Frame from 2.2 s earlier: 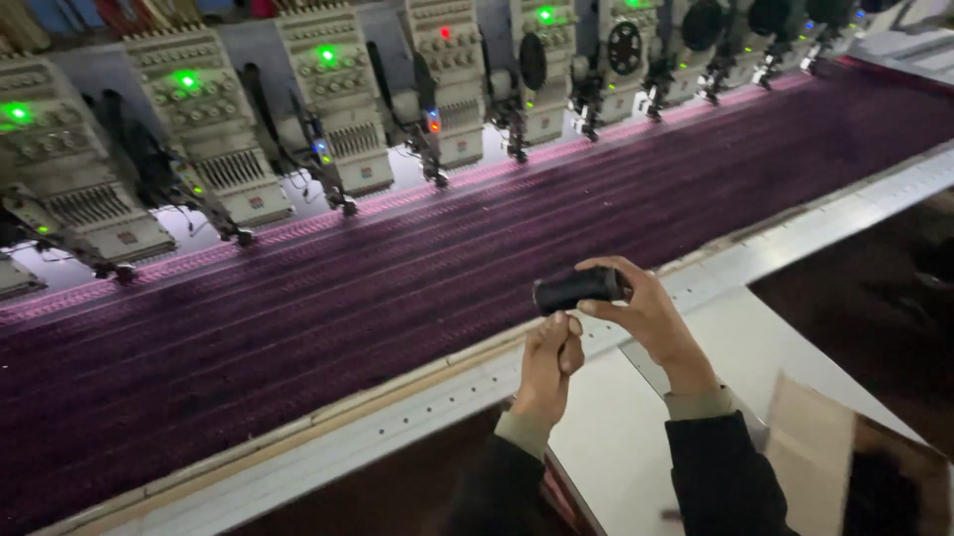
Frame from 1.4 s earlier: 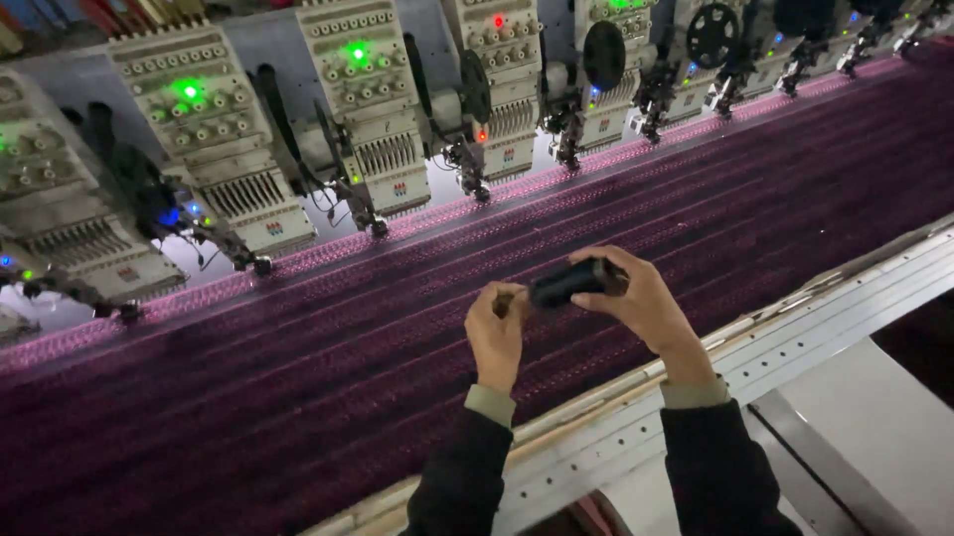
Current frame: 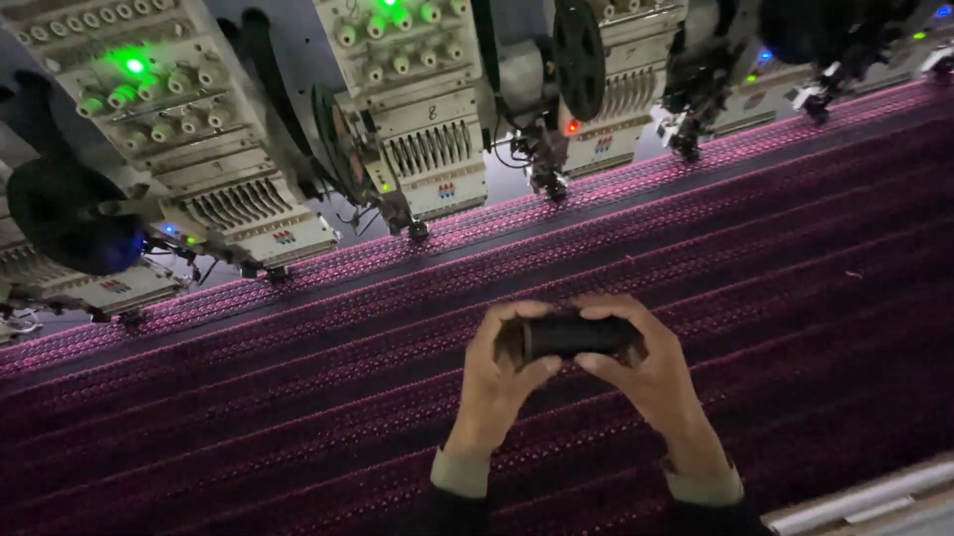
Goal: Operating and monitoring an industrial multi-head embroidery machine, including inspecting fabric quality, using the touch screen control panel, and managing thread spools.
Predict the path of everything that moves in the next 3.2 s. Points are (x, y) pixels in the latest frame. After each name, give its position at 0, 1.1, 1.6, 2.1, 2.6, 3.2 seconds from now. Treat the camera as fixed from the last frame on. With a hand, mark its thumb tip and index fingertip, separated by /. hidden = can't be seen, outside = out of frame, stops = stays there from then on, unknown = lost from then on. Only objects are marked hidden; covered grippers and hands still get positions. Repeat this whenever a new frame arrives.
full black thread spool: (574, 337) (575, 320) (558, 323) (539, 312) (537, 322) (544, 294)
left hand: (559, 354)/(545, 313) (564, 351)/(532, 319) (546, 353)/(517, 320) (546, 338)/(504, 311) (534, 351)/(497, 315) (527, 309)/(495, 241)
right hand: (581, 355)/(583, 315) (649, 325)/(609, 287) (670, 303)/(675, 313) (574, 327)/(578, 314) (677, 269)/(680, 265) (562, 312)/(550, 276)

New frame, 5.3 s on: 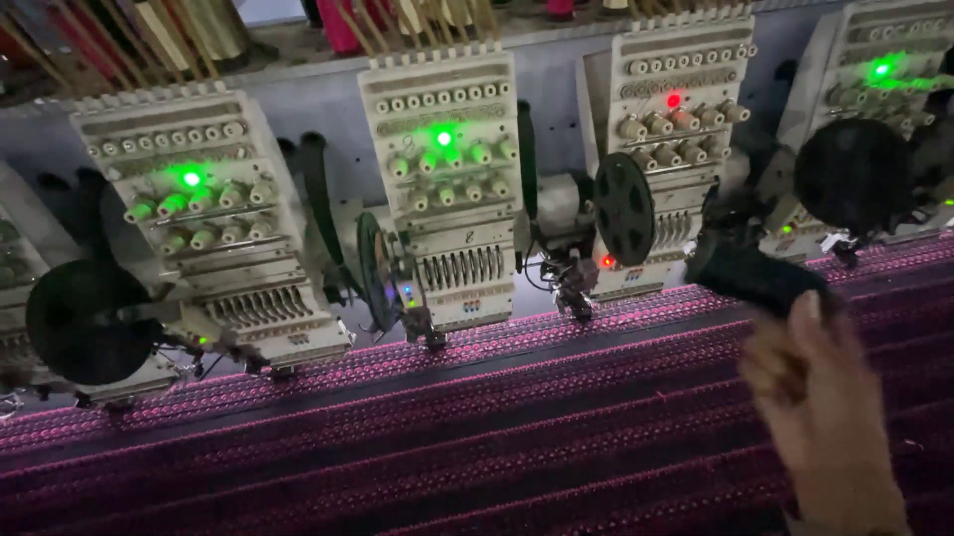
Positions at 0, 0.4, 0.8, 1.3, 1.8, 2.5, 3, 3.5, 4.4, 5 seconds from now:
full black thread spool: (757, 278) (800, 290) (629, 350) (621, 488) outside outside hidden outside (579, 283) (596, 101)
right hand: (802, 304)/(794, 275) (796, 318)/(852, 278) (628, 372)/(656, 331) (619, 511)/(630, 472) outside outside unknown

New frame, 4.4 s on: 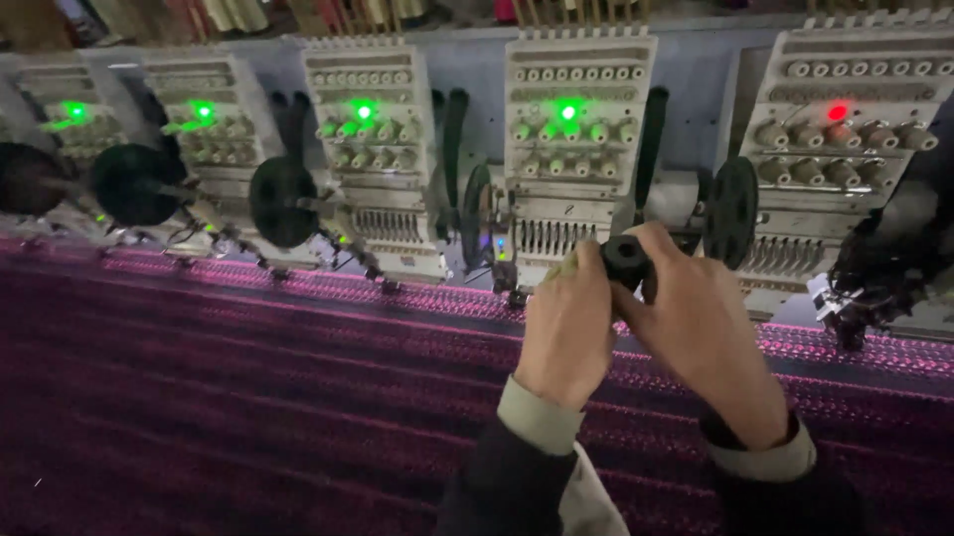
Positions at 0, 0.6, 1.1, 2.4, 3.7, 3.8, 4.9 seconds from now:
full black thread spool: (623, 261) (702, 95) (720, 109) (704, 1) outside outside outside
left hand: (595, 305)/(598, 270) (638, 127)/(668, 68) outside outside outside outside outside
right hand: (598, 285)/(623, 252) (671, 110)/(710, 78) (703, 128)/(745, 98) (704, 55)/(713, 19) outside outside outside

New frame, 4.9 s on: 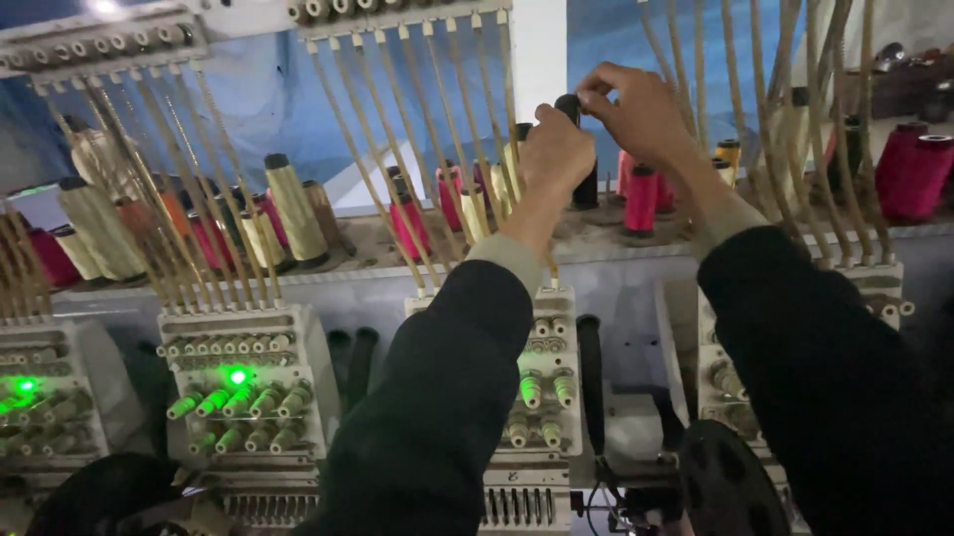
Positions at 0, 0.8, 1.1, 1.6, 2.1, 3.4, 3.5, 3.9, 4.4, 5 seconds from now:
thin, nearly empty black spool: (568, 119) (590, 181) (597, 253) (634, 463) outside hidden hidden hidden hidden hidden
left hand: (574, 132)/(544, 112) (601, 193)/(586, 201) (615, 281)/(584, 235) (646, 501)/(615, 419) outside (645, 343)/(682, 331) (643, 347)/(680, 334) (636, 342)/(647, 343) (598, 319)/(607, 297) (591, 311)/(598, 296)
right hand: (580, 89)/(575, 93) (593, 111)/(593, 117) (643, 108)/(628, 98) (605, 221)/(582, 237) (642, 304)/(613, 330) (657, 410)/(638, 432) (642, 403)/(624, 424) (633, 387)/(614, 395) outside (645, 320)/(598, 246)

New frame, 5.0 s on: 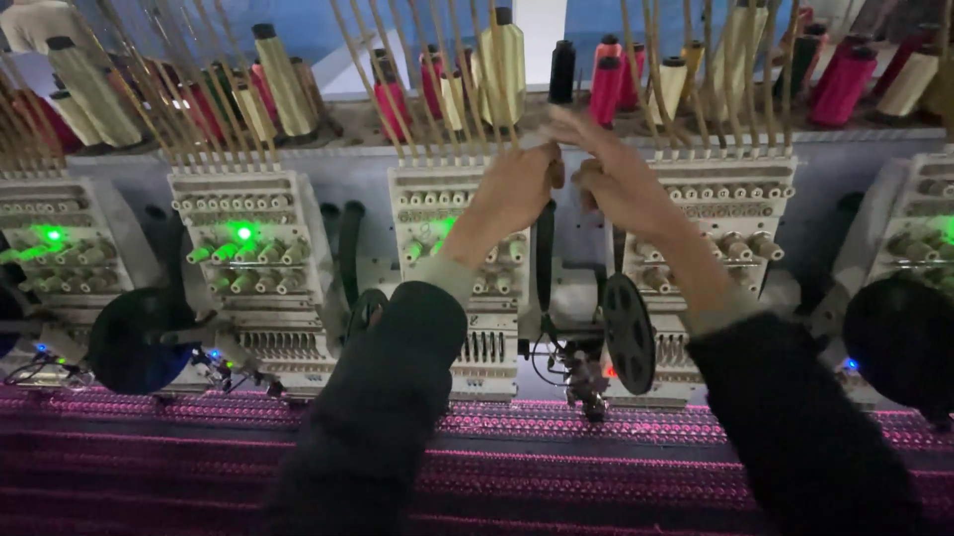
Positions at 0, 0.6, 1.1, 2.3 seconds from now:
left hand: (550, 176)/(558, 166) (540, 144)/(541, 161) (542, 161)/(545, 149) (563, 173)/(556, 172)
right hand: (584, 171)/(554, 108) (580, 235)/(560, 228) (563, 167)/(529, 108) (565, 125)/(568, 137)

